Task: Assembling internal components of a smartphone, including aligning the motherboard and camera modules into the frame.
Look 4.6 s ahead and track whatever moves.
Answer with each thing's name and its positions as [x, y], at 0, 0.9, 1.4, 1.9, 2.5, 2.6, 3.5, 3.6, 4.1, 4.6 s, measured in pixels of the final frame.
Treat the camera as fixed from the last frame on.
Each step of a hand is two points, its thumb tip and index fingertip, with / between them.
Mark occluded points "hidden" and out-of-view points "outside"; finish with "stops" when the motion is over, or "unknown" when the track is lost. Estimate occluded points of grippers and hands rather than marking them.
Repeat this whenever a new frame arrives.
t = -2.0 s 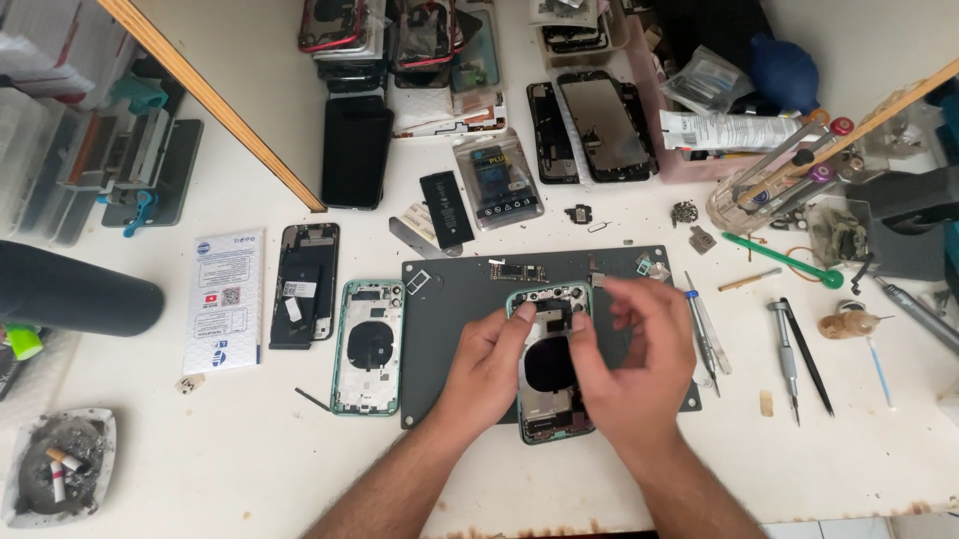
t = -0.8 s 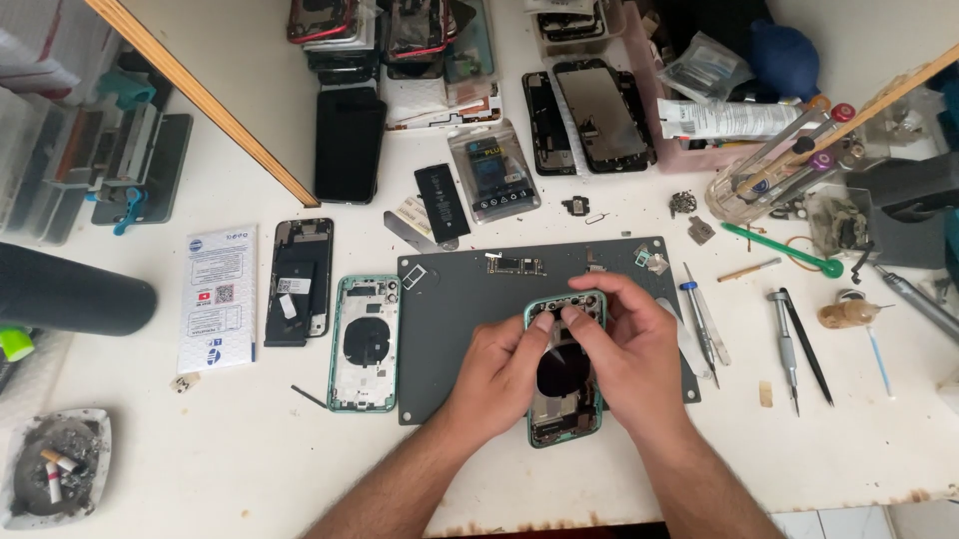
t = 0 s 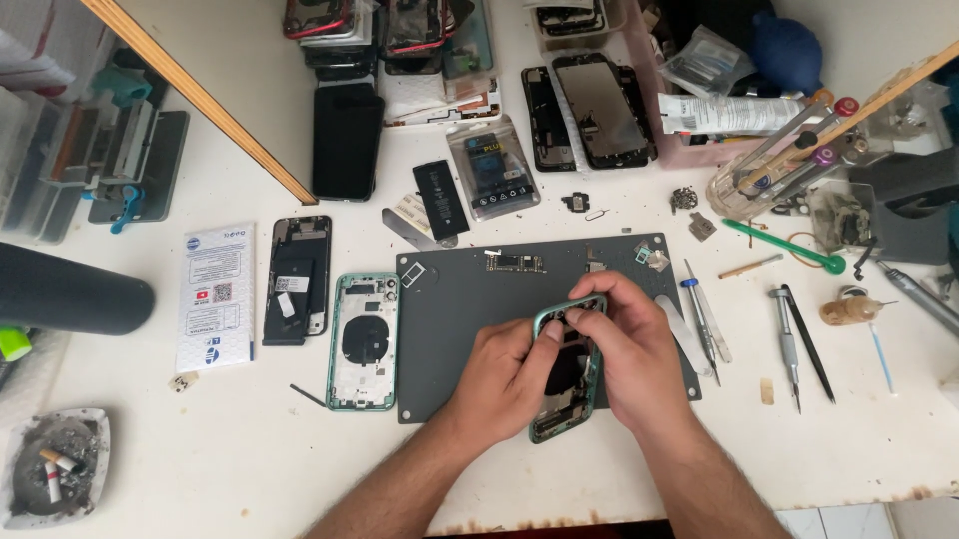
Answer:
green phone housing with internal components: [566, 370] [567, 367] [555, 354] [559, 352] [559, 352] [560, 352] [564, 360] [564, 360] [538, 363] [537, 366]
left hand: [548, 317]/[542, 373] [540, 316]/[537, 366] [525, 316]/[507, 355] [532, 320]/[503, 358] [535, 318]/[511, 356] [535, 318]/[508, 359] [525, 315]/[530, 359] [525, 316]/[529, 358] [522, 299]/[511, 352] [525, 304]/[509, 355]
right hand: [572, 313]/[573, 297] [571, 305]/[570, 278] [562, 303]/[573, 294] [570, 301]/[573, 297] [577, 307]/[578, 302] [577, 306]/[575, 304] [591, 311]/[607, 297] [591, 312]/[606, 298] [577, 326]/[589, 311] [577, 328]/[590, 313]

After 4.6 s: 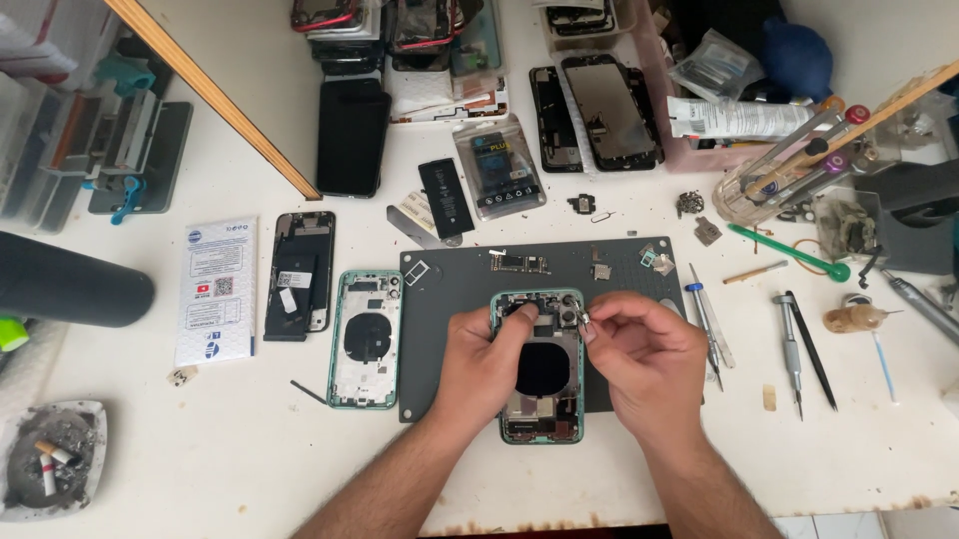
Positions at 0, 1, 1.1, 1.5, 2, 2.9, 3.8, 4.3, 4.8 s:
green phone housing with internal components: [541, 367] [539, 369] [541, 369] [539, 369] [539, 369] [544, 364] [559, 342] stops
left hand: [530, 305]/[514, 356] [531, 303]/[514, 356] [531, 302]/[514, 354] [535, 310]/[529, 354] [535, 316]/[541, 342] [534, 312]/[532, 349] [543, 313]/[544, 343] [538, 322]/[539, 338] [532, 347]/[541, 348]
right hand: [582, 330]/[595, 315] [580, 329]/[591, 314] [580, 328]/[591, 312] [580, 327]/[591, 311] [581, 325]/[591, 309] [583, 318]/[595, 302] [589, 298]/[602, 282] [579, 294]/[578, 281] [572, 293]/[578, 287]

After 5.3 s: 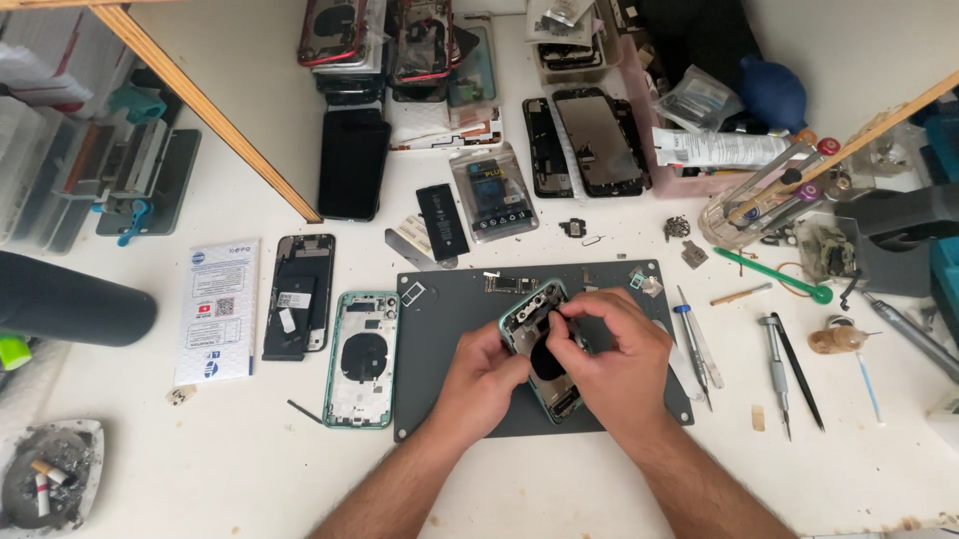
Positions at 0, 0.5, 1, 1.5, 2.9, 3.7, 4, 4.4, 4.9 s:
left hand: [527, 364]/[536, 365] [528, 345]/[535, 361] [516, 334]/[535, 300] [518, 327]/[538, 297] stops
right hand: [558, 312]/[566, 311] [559, 314]/[565, 314] [564, 313]/[568, 311] [564, 312]/[568, 312] [563, 313]/[565, 317] [561, 312]/[564, 315] [562, 310]/[564, 314] [561, 310]/[561, 310] [559, 316]/[539, 311]

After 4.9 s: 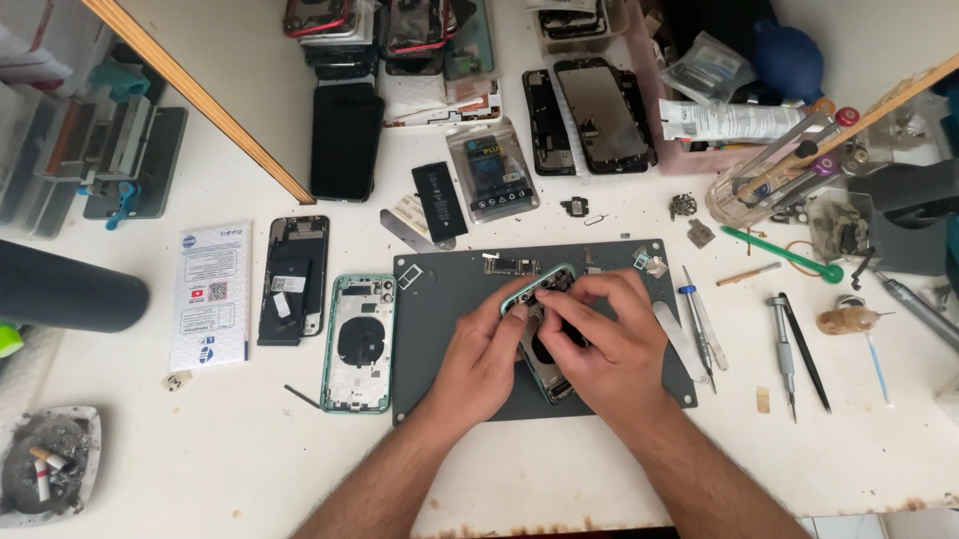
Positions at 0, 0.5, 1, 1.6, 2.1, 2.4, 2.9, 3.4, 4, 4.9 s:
green phone housing with internal components: [550, 338] [550, 341] [550, 352] [552, 360] [561, 363] [561, 365] [557, 383] [554, 384] [545, 382] [537, 374]
left hand: [516, 306]/[540, 278] [516, 309]/[540, 278] [514, 310]/[539, 278] [513, 313]/[541, 284] [523, 317]/[548, 287] [522, 318]/[547, 288] [523, 314]/[555, 287] [520, 323]/[551, 292] [539, 315]/[553, 291] [522, 312]/[538, 321]
right hand: [560, 299]/[540, 295] [560, 297]/[540, 291] [558, 303]/[536, 297] [575, 307]/[574, 272] [553, 314]/[553, 270] [554, 311]/[552, 277] [569, 304]/[557, 283] [566, 308]/[555, 288] [563, 309]/[554, 290] [552, 323]/[545, 285]

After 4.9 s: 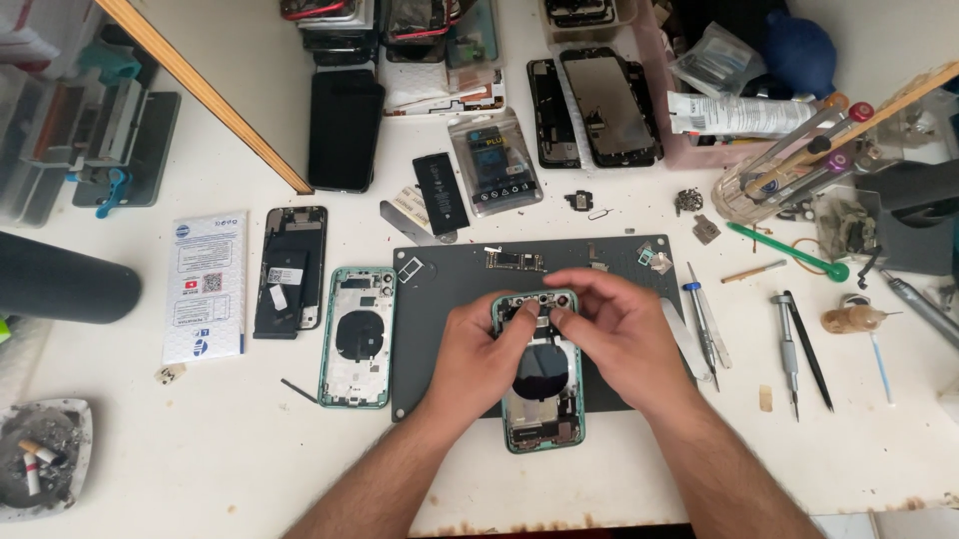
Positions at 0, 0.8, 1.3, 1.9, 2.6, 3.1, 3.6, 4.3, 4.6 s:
green phone housing with internal components: [539, 371] [531, 362] [538, 364] [551, 365] stops
left hand: [526, 308]/[541, 317] [517, 300]/[528, 323] [524, 309]/[541, 320] [528, 321]/[552, 315] [538, 322]/[564, 311] [530, 319]/[562, 323] [531, 315]/[559, 315] [523, 311]/[549, 320] [523, 315]/[544, 328]
right hand: [556, 320]/[549, 281] [540, 316]/[535, 283] [552, 314]/[543, 286] [551, 312]/[545, 282] [559, 311]/[553, 302] [556, 314]/[552, 303] [557, 315]/[548, 294] [556, 312]/[549, 266] [558, 305]/[549, 270]

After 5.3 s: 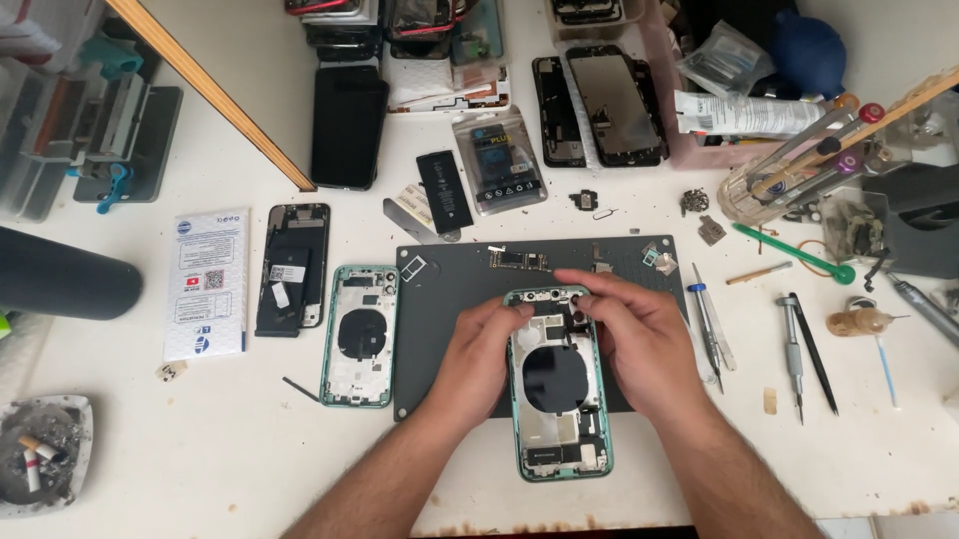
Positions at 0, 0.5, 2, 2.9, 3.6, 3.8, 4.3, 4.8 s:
green phone housing with internal components: [556, 380] [543, 371] [520, 370] [520, 370] [521, 371] [521, 371] [529, 374] [534, 376]
left hand: [525, 309]/[537, 331] [540, 303]/[537, 331] [538, 310]/[515, 361] [537, 313]/[514, 362] [542, 313]/[514, 362] [538, 309]/[515, 361] stops
right hand: [581, 308]/[560, 275] [581, 299]/[565, 266] [573, 323]/[564, 298] [572, 322]/[565, 306] [576, 322]/[564, 306] [571, 330]/[563, 304] [563, 327]/[553, 293] [562, 317]/[549, 290]

